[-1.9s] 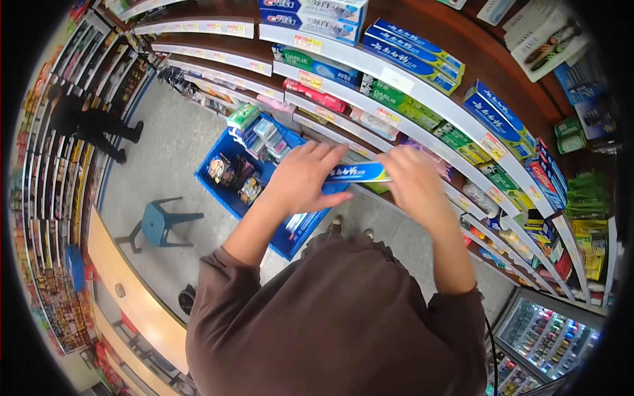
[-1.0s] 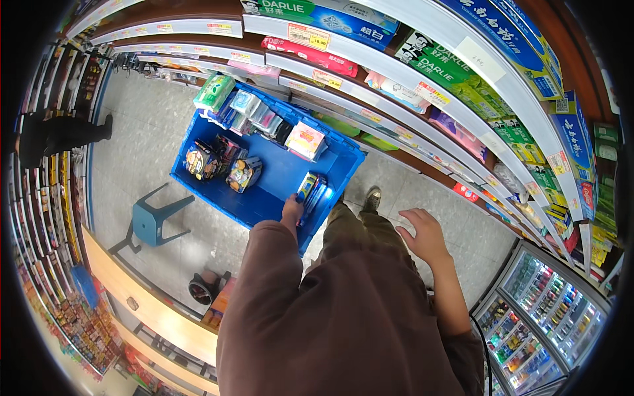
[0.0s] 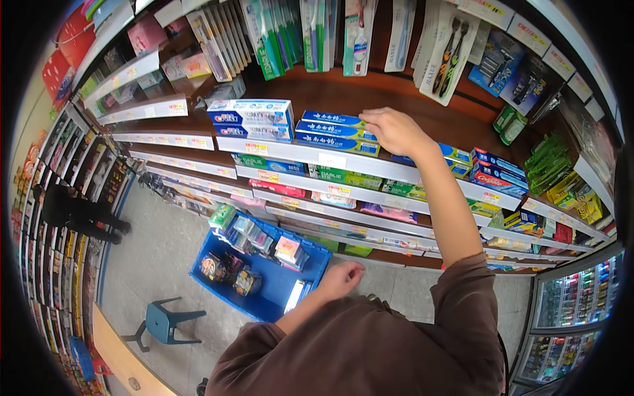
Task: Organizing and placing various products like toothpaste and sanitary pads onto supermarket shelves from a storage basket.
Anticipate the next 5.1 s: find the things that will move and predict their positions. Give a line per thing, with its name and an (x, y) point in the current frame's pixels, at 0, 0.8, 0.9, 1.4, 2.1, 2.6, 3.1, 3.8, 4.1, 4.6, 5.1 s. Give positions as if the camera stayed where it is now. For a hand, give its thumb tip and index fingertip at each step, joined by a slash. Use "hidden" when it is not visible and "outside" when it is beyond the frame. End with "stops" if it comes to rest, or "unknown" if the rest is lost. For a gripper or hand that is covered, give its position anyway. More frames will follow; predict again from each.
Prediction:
blue and yellow toothpaste box: (340, 121) (379, 174) (373, 195) (289, 290) (296, 295) (295, 299) (295, 299) hidden hidden hidden hidden
white and blue Crest toothpaste box: (251, 112) (251, 112) (251, 112) (251, 112) (251, 112) (255, 114) (248, 111) (299, 295) (301, 298) (299, 303) (299, 303)
left hand: (360, 274)/(361, 269) (373, 187)/(381, 149) (367, 205)/(371, 173) (294, 294)/(287, 289) (301, 292)/(295, 286) (248, 129)/(257, 92) (232, 135)/(229, 114) (302, 308)/(294, 301) (302, 311)/(298, 303) (323, 278)/(322, 272) (436, 216)/(420, 188)
right hand: (370, 124)/(365, 113) (411, 180)/(403, 156) (399, 204)/(390, 180) (360, 296)/(358, 280) (365, 295)/(365, 281) (367, 281)/(368, 267) (380, 284)/(382, 270) (364, 292)/(363, 279) (370, 292)/(370, 280) (424, 266)/(429, 255) (482, 215)/(492, 205)

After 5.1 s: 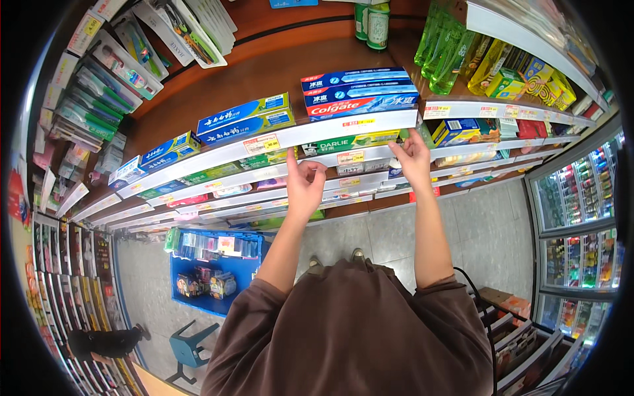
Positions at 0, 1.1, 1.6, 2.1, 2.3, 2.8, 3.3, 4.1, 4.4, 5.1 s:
large green and yellow Darlie toothpaste box: (352, 144) (335, 202) (250, 272) (245, 282) (250, 283) (249, 283) (253, 279) stops
left hand: (321, 170)/(292, 148) (299, 213)/(288, 197) (257, 277)/(257, 265) (257, 290)/(246, 282) (262, 289)/(253, 282) (257, 291)/(249, 284) (263, 283)/(257, 279) (253, 280)/(252, 279) (252, 266)/(252, 264) (312, 259)/(311, 253)
right hand: (391, 145)/(404, 127) (383, 190)/(384, 171) (262, 248)/(261, 222) (282, 259)/(282, 245) (289, 259)/(290, 247) (293, 259)/(295, 247) (304, 270)/(305, 260) (309, 240)/(310, 233) (306, 196)/(308, 179) (290, 154)/(295, 137)

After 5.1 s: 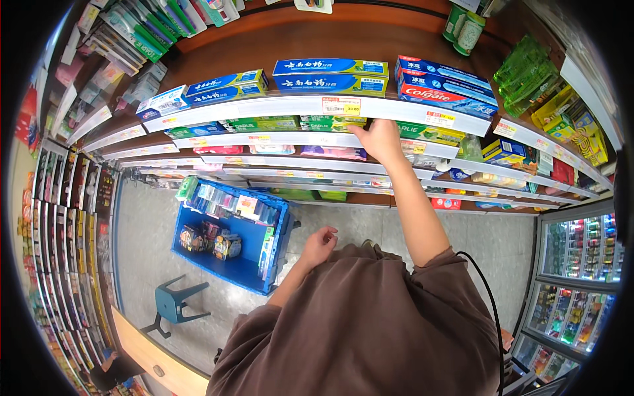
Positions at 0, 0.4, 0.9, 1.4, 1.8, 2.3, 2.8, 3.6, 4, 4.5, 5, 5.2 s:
pair of small green and yellow toothpaste boxes: (334, 124) (332, 123) (348, 199) (291, 249) (249, 244) (270, 254) (273, 257) (255, 254) (255, 254) (255, 254) hidden hidden
green Darlie toothpaste box: (261, 124) (261, 124) (261, 124) (261, 124) (261, 124) (261, 124) (261, 124) (261, 124) (266, 123) (272, 233) (256, 245) (263, 252)
left hand: (337, 239)/(337, 232) (338, 239)/(337, 232) (299, 215)/(321, 212) (297, 261)/(294, 244) (258, 255)/(247, 247) (274, 262)/(267, 255) (274, 253)/(271, 257) (283, 239)/(286, 238) (279, 244)/(283, 243) (266, 248)/(256, 229) (264, 254)/(257, 249) (270, 257)/(263, 253)
right hand: (353, 126)/(361, 111) (348, 130)/(357, 112) (374, 207)/(372, 180) (315, 249)/(304, 227) (276, 247)/(269, 226) (315, 255)/(314, 241) (317, 254)/(317, 242) (304, 122)/(322, 103) (305, 123)/(319, 106) (299, 222)/(301, 208) (283, 248)/(287, 239) (300, 253)/(303, 246)

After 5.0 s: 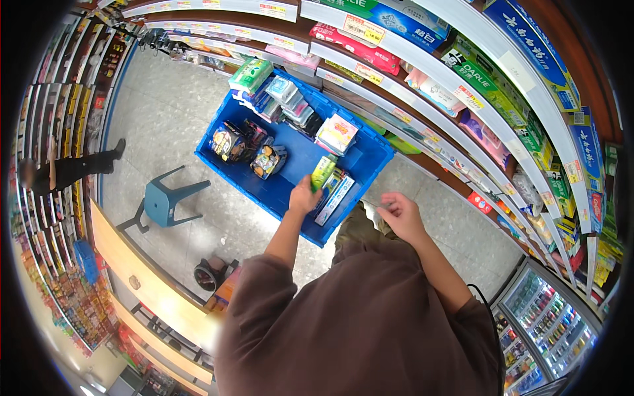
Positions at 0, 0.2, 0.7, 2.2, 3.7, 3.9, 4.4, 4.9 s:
green Darlie toothpaste box: (319, 177) (312, 180) (317, 181) (309, 186) hidden hidden hidden hidden
green and blue Darlie toothpaste box: (384, 15) (384, 15) (384, 15) (333, 150) (317, 180) stops
left hand: (323, 190)/(313, 180) (317, 188)/(307, 179) (310, 188)/(307, 176) (281, 198)/(277, 192) (313, 187)/(310, 173) (310, 178)/(304, 168) (396, 204)/(398, 198) (426, 266)/(429, 259)
right hand: (381, 210)/(385, 197) (394, 220)/(398, 211) (412, 197)/(416, 186) (402, 156)/(399, 135) (411, 217)/(415, 204) (416, 211)/(422, 197) (447, 228)/(456, 213) (453, 262)/(460, 252)

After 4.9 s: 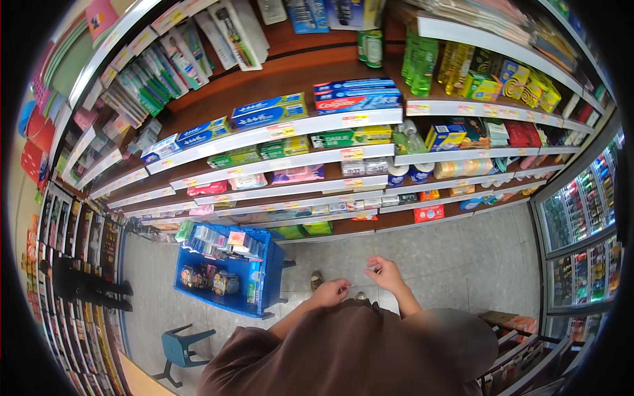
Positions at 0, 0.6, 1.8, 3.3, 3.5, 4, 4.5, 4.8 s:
green, yellow and orange carton: (480, 87) (480, 87) (480, 87) (480, 87) (480, 87) (480, 87) (479, 85) (493, 98)
left hand: (348, 292)/(350, 285) (348, 294)/(349, 287) (377, 266)/(378, 262) (423, 242)/(421, 239) (428, 241)/(426, 237) (468, 225)/(466, 220) (460, 231)/(457, 226) (447, 236)/(444, 231)
right hand: (367, 272)/(370, 261) (370, 268)/(373, 259) (400, 247)/(402, 238) (463, 195)/(464, 190) (466, 183)/(467, 178) (510, 124)/(513, 108) (484, 93)/(483, 74) (501, 111)/(505, 90)

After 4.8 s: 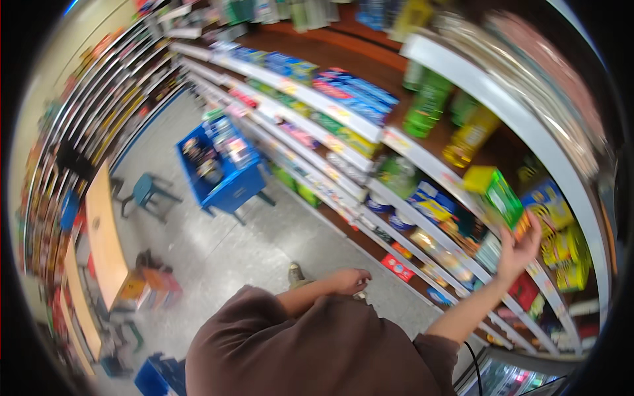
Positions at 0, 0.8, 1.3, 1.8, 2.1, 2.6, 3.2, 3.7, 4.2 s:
green, yellow and orange carton: (498, 201) (277, 215) (233, 182) (225, 194) (229, 198) (217, 184) stops
small blue and yellow carton: (433, 203) (433, 203) (433, 203) (433, 203) (433, 203) (433, 203) (433, 203) (434, 204) (415, 231)
left hand: (365, 285)/(369, 279) (273, 224)/(275, 200) (232, 192)/(228, 177) (226, 200)/(222, 193) (228, 203)/(226, 197) (226, 170)/(227, 167) (286, 216)/(291, 214) (285, 219)/(290, 217) (269, 220)/(275, 218)
right hand: (501, 225)/(525, 209) (286, 213)/(291, 205) (246, 183)/(254, 174) (253, 191)/(262, 186) (251, 191)/(261, 187) (286, 173)/(293, 173) (441, 232)/(441, 235) (437, 222)/(452, 202) (410, 241)/(424, 228)

